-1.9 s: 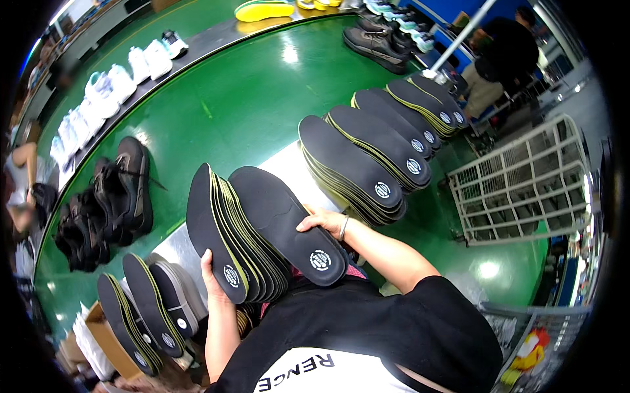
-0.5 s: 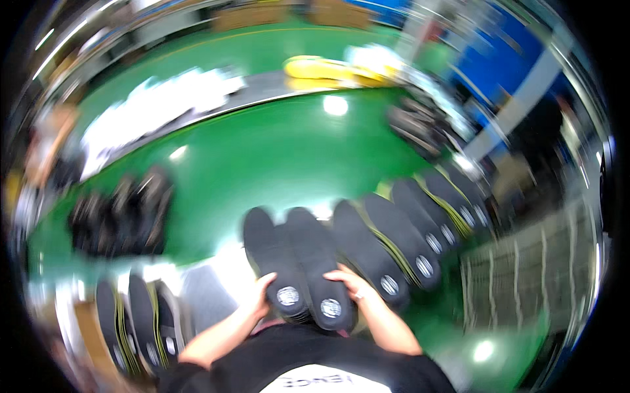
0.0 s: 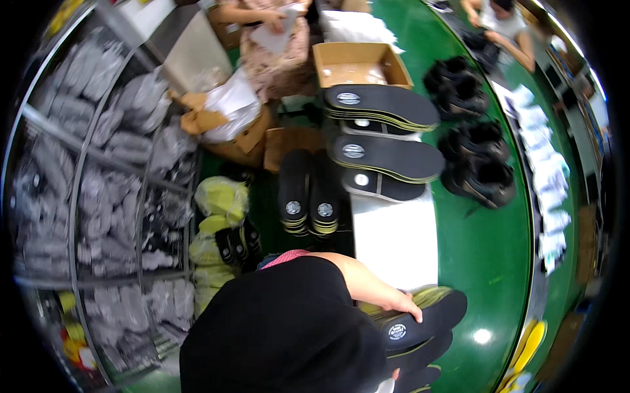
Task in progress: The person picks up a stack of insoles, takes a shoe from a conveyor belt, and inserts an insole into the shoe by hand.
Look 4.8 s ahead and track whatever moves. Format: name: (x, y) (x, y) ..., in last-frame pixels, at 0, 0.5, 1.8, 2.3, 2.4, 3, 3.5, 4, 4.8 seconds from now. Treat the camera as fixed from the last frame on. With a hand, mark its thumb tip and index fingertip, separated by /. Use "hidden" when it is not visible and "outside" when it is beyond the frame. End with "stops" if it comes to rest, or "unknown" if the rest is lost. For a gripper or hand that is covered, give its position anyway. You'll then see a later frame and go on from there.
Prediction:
stack of black insoles: (421, 316) (436, 319) (412, 238) (417, 290) (414, 298) stops
stack of black insoles: (423, 354) hidden (481, 239) (424, 336) (417, 339) (438, 356) stops
black-framed eyeglasses: hidden hidden hidden hidden hidden hidden hidden (349, 373) (391, 374)
left hand: (420, 322)/(410, 304) (438, 312)/(440, 295) (396, 246)/(416, 224) (410, 288)/(419, 286) (412, 296)/(417, 294) (327, 357)/(390, 341) outside (270, 334)/(288, 337) (281, 367)/(312, 361)
right hand: (426, 339)/(423, 326) (428, 297)/(422, 286) (459, 269)/(453, 254) (419, 350)/(417, 339) (413, 351)/(410, 341) unknown

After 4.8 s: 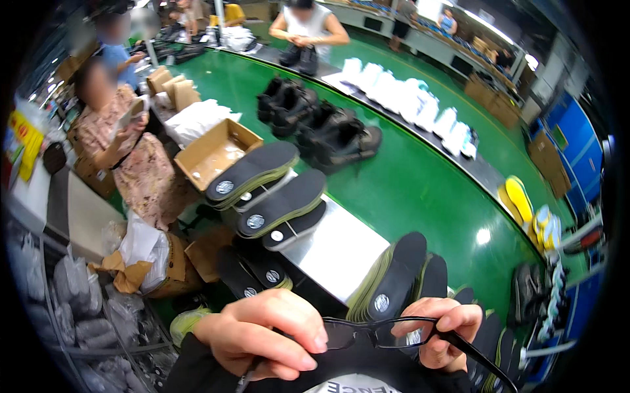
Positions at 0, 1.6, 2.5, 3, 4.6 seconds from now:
stack of black insoles: (394, 277) (394, 277) (394, 262) (459, 262) (469, 336)
stack of black insoles: (431, 278) (431, 278) (409, 296) (451, 312) (477, 358)
left hand: (297, 375)/(310, 359) (482, 308)/(526, 267) (389, 263)/(383, 273) (444, 271)/(444, 277) (387, 267)/(394, 254)
right hand: (431, 351)/(445, 321) (514, 354)/(524, 348) (419, 316)/(409, 309) (451, 343)/(463, 329) (503, 295)/(505, 297)

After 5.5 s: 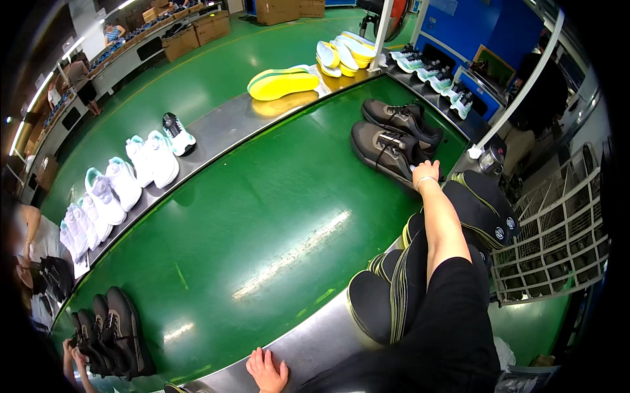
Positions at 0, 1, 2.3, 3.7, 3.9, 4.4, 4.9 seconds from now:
brown and black shoe: (389, 154) (260, 357) (273, 356) (258, 360) (258, 360) (258, 360) (263, 358)
black and lime insole: (421, 309) (421, 309) (421, 309) (422, 324) outside (243, 391) outside
left hand: (283, 364)/(267, 352) (277, 370)/(246, 364) (246, 350)/(236, 332) (226, 379)/(203, 368) outside/(244, 383) outside (250, 370)/(230, 360)
right hand: (416, 176)/(417, 173) outside/(302, 387) (263, 343)/(264, 338) (433, 333)/(435, 326) outside outside/(275, 392) outside

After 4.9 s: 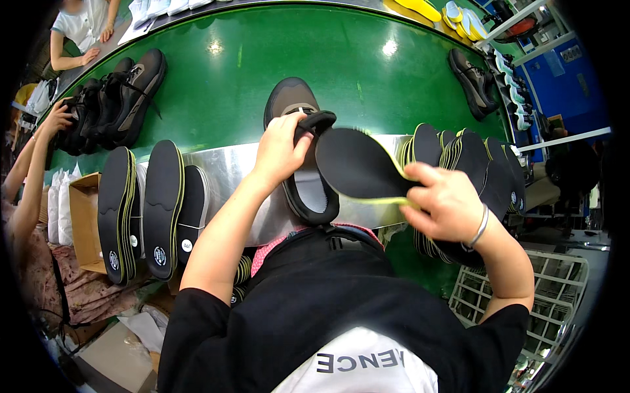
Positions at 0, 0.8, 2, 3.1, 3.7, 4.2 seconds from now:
brown and black shoe: (303, 152) (309, 152) (310, 151) (213, 83) stops
brown and black shoe: (474, 84) (474, 84) (474, 84) (474, 84) (474, 84) (464, 75)
black and lime insole: (379, 172) (341, 179) (328, 160) hidden hidden hidden
left hand: (309, 135)/(299, 110) (307, 128)/(303, 118) (308, 130)/(306, 118) (193, 36)/(189, 23) (308, 177)/(308, 158) (307, 183)/(305, 163)
right hand: (408, 207)/(425, 206) (348, 222)/(368, 193) (338, 194)/(338, 191) (393, 129)/(388, 117) (455, 114)/(460, 109) (478, 117)/(487, 103)

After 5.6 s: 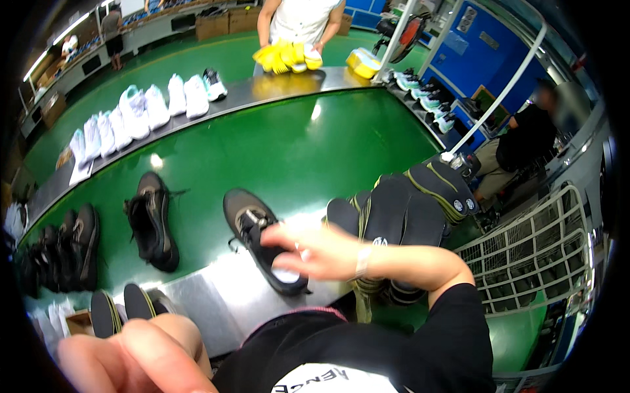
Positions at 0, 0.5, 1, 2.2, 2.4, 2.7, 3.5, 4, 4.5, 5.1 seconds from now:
black and lime insole: (421, 222) (421, 222) (421, 222) (423, 243) (375, 210) (273, 253) (285, 246) (286, 246) (285, 247) (290, 238)

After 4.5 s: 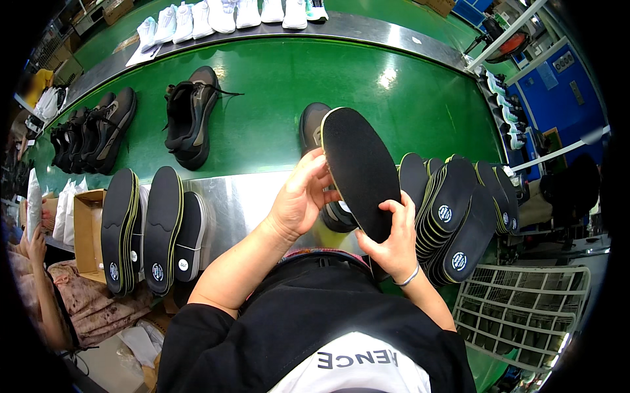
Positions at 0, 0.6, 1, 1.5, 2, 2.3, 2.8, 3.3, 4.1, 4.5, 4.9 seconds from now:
brown and black shoe: (317, 142) (317, 142) (337, 165) (334, 163) (320, 174) (323, 176) stops
black and lime insole: (362, 174) (380, 164) (429, 184) (421, 231) (379, 237) (354, 198) (351, 195) (340, 185) (347, 201) (344, 203) (350, 213)
left hand: (320, 157)/(336, 146) (370, 148)/(361, 119) (371, 196)/(355, 188) (354, 163)/(354, 123) (336, 149)/(330, 146) (331, 150)/(326, 149) (330, 149)/(326, 150) (328, 151)/(328, 152) (328, 152)/(327, 151) (327, 153)/(326, 151) (331, 155)/(331, 152)
right hand: (362, 233)/(386, 204) (391, 198)/(389, 193) (441, 194)/(419, 193) (421, 227)/(413, 241) (356, 212)/(361, 215) (355, 222)/(363, 201) (363, 215)/(372, 214) (344, 209)/(349, 203) (359, 231)/(361, 225) (360, 241)/(360, 230) (315, 184)/(313, 180)

